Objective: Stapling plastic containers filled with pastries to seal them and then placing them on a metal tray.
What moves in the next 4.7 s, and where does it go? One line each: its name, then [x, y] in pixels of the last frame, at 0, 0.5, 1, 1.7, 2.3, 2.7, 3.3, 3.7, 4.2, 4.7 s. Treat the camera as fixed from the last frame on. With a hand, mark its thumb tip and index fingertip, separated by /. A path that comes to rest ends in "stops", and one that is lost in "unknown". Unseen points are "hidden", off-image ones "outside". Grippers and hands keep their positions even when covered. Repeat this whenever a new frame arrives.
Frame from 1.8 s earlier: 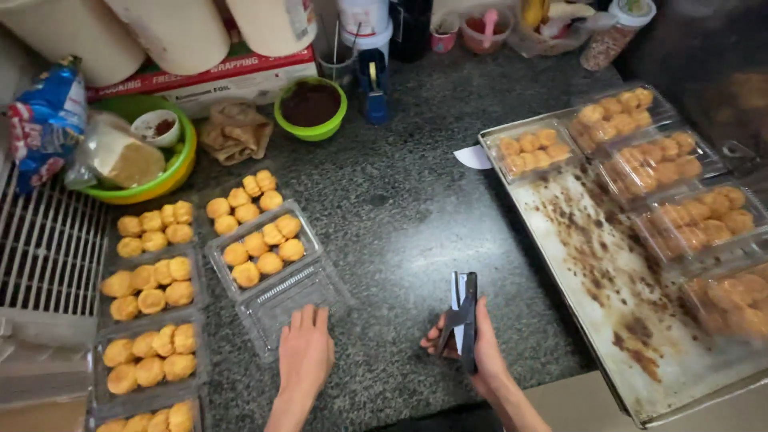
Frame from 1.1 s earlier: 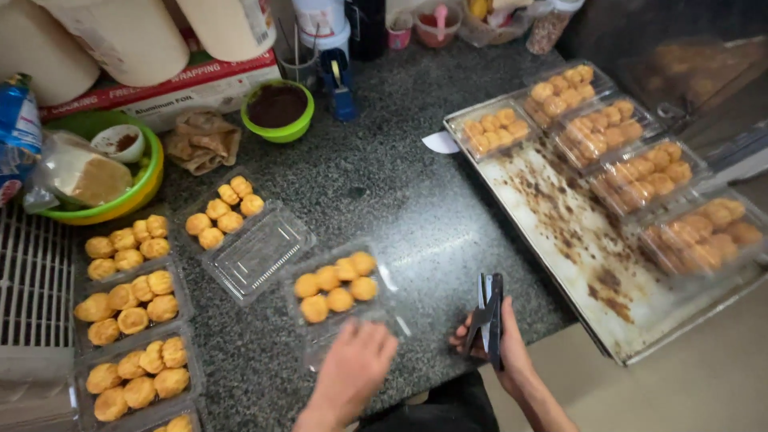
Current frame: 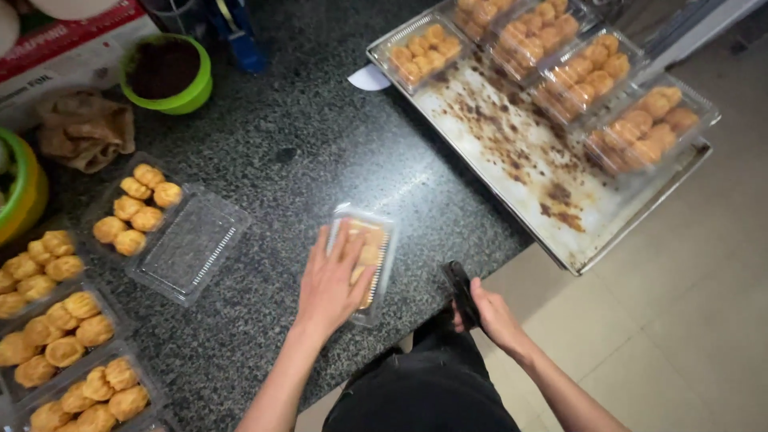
black plier stapler: [462, 295] [444, 299] [442, 305] [442, 299] [461, 308] [445, 306] [438, 301] stops
clear plastic pastry container: [359, 264] [399, 261] [412, 265] [406, 259] [395, 243] stops
left hand: [376, 271]/[365, 237] [410, 276]/[413, 239] [419, 282]/[424, 246] [418, 272]/[412, 236] [409, 283]/[402, 291] [418, 292]/[419, 300] stops
right hand: [476, 274]/[454, 309] [453, 295]/[461, 327] [451, 299]/[458, 330] [456, 294]/[459, 329] [466, 293]/[467, 337] [457, 299]/[465, 337] [446, 296]/[458, 331] [449, 294]/[457, 331] [447, 295]/[461, 330] [443, 299]/[458, 334]

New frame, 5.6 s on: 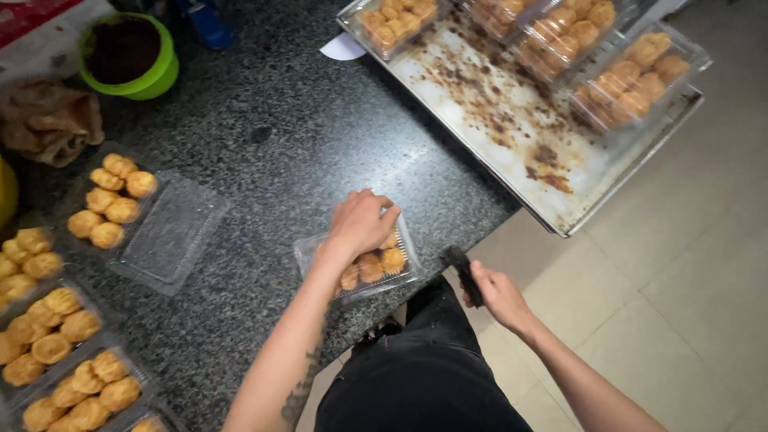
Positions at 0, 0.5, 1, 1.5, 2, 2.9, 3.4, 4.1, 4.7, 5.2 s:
black plier stapler: [463, 275] [440, 280] [435, 278] [431, 276] [438, 271] [388, 202] [450, 39] [464, 33] [408, 137] [399, 209]
clear plastic pastry container: [358, 256] [359, 268] [357, 270] [356, 269] [351, 264] [341, 229] [381, 40] [397, 6] [395, 13] [395, 13]
left hand: [397, 207]/[391, 209] [418, 251]/[415, 255] [424, 254]/[417, 261] [421, 256]/[415, 263] [353, 246]/[351, 232] [323, 237]/[311, 231] [363, 22]/[353, 22] outside [256, 230]/[226, 218] [208, 239]/[201, 234]
right hand: [474, 261]/[465, 296] [450, 271]/[464, 305] [444, 273]/[458, 297] [440, 272]/[459, 294] [449, 270]/[470, 297] [396, 179]/[373, 213] [472, 12]/[427, 53] [490, 8]/[439, 42] [424, 108]/[389, 153] [414, 180]/[378, 222]

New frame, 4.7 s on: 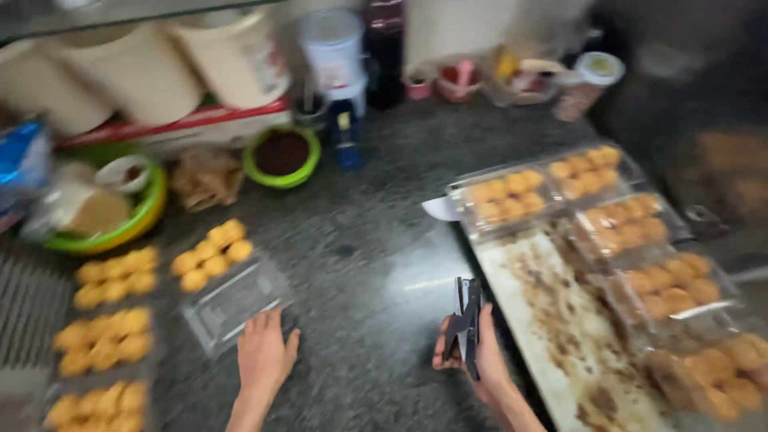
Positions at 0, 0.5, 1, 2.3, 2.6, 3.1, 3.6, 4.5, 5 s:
black plier stapler: [464, 325] [428, 390] [462, 424] outside outside outside outside outside outside
clear plastic pastry container: [226, 282] [227, 279] [340, 374] [418, 407] [420, 410] [423, 415] [421, 416] [398, 365] [404, 354]
left hand: [296, 333]/[279, 311] [256, 326]/[252, 319] [270, 426]/[276, 411] outside/[430, 398] outside/[432, 400] outside/[435, 404] outside/[436, 404] [374, 423]/[370, 431] outside/[388, 430]
right hand: [489, 307]/[441, 329] [453, 371]/[404, 391] [491, 412]/[439, 421] outside outside outside outside outside outside

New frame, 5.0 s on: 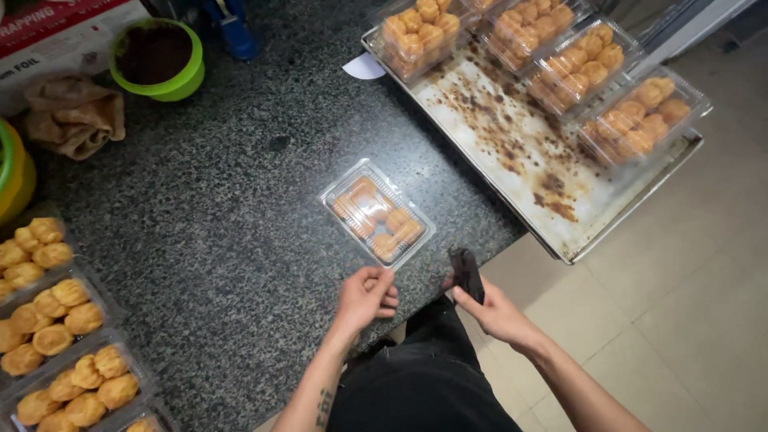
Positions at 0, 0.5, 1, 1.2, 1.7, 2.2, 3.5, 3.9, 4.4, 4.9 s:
black plier stapler: [466, 275] [438, 291] [430, 295] [428, 293] [422, 289] [483, 290] [445, 298] [433, 295] [427, 293] [448, 291]
clear plastic pastry container: [377, 216] [380, 219] [390, 224] [390, 225] [389, 223] [390, 233] [352, 283] stops
left hand: [389, 271]/[385, 276] [403, 274]/[404, 280] [410, 282]/[409, 290] [409, 284]/[409, 291] [408, 282]/[408, 289] [389, 293]/[386, 300] [419, 268]/[413, 273] [423, 271]/[415, 278] [423, 272]/[416, 281] [370, 235]/[359, 216]
right hand: [450, 282]/[450, 289] [447, 293]/[446, 318] [440, 293]/[444, 326] [439, 290]/[441, 325] [431, 290]/[441, 323] [475, 278]/[456, 290] [452, 293]/[463, 323] [444, 294]/[455, 317] [437, 290]/[457, 315] [453, 276]/[449, 317]

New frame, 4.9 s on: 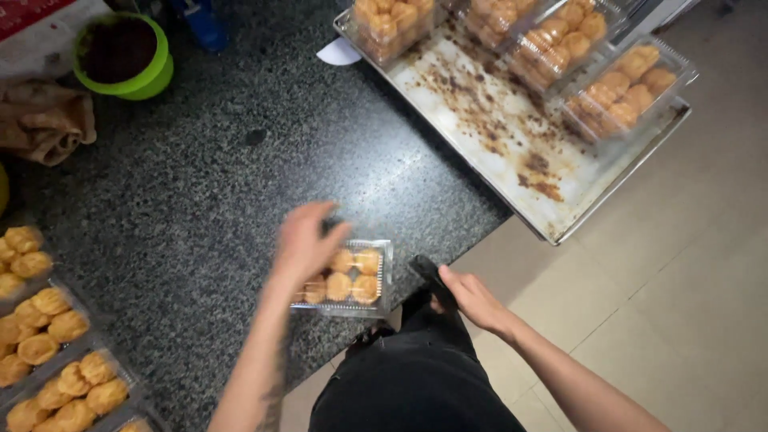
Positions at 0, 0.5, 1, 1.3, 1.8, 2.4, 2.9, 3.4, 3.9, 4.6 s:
black plier stapler: [433, 281] [428, 251] [514, 116] [513, 77] [510, 91] [423, 182] [286, 314] [227, 350] [271, 323] [375, 302]
clear plastic pastry container: [337, 277] [346, 263] [417, 126] [430, 97] [434, 81] [444, 64] stops
clear plastic pastry container: [132, 426] [132, 426] [132, 426] [132, 426] [132, 426] [132, 426] [132, 426] outside outside [237, 346]
left hand: [350, 228]/[340, 209] [305, 274]/[294, 275] [404, 126]/[389, 137] [421, 94]/[406, 108] [427, 76]/[411, 96] [274, 282]/[257, 278] outside outside outside [195, 359]/[158, 360]
right hand: [438, 265]/[436, 307] [444, 226]/[407, 256] [544, 95]/[492, 91] [542, 53]/[487, 66] [535, 76]/[486, 89] [444, 154]/[404, 193] [271, 301]/[257, 319] [211, 368]/[207, 369] [253, 329]/[255, 339] [387, 274]/[358, 314]

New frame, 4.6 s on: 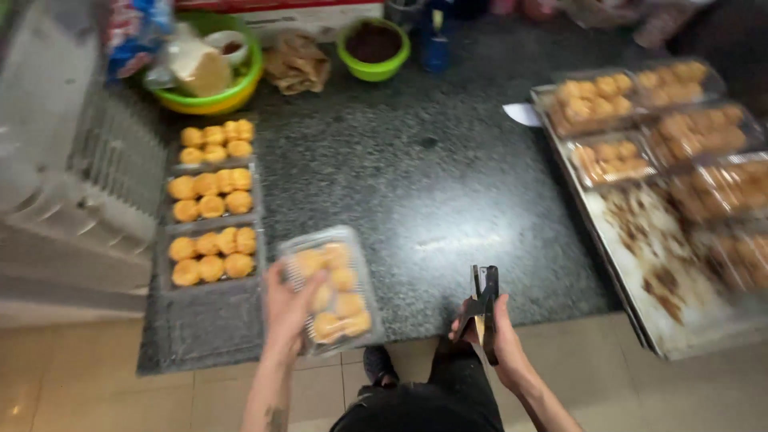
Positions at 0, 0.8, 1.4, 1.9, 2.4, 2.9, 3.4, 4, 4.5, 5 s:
black plier stapler: [481, 311] [491, 344] [476, 333] [470, 328] [487, 332] [519, 348] [500, 351] [472, 337] [471, 334] [467, 329]
clear plastic pastry container: [329, 290] [436, 289] [449, 293] [449, 293] [432, 273] [438, 271] [440, 265] stops
left hand: [323, 273]/[288, 261] [458, 292]/[461, 264] [468, 304]/[472, 274] [469, 304]/[473, 273] [442, 264]/[437, 240] [443, 315]/[430, 326] [448, 320]/[443, 326] [451, 322]/[448, 322] stops
right hand: [506, 293]/[458, 313] [503, 333]/[489, 379] [489, 332]/[489, 367] [482, 328]/[487, 364] [501, 325]/[493, 361] [500, 341]/[493, 355] [487, 359]/[489, 350] [483, 334]/[475, 375] [485, 335]/[481, 371] [479, 329]/[474, 365]

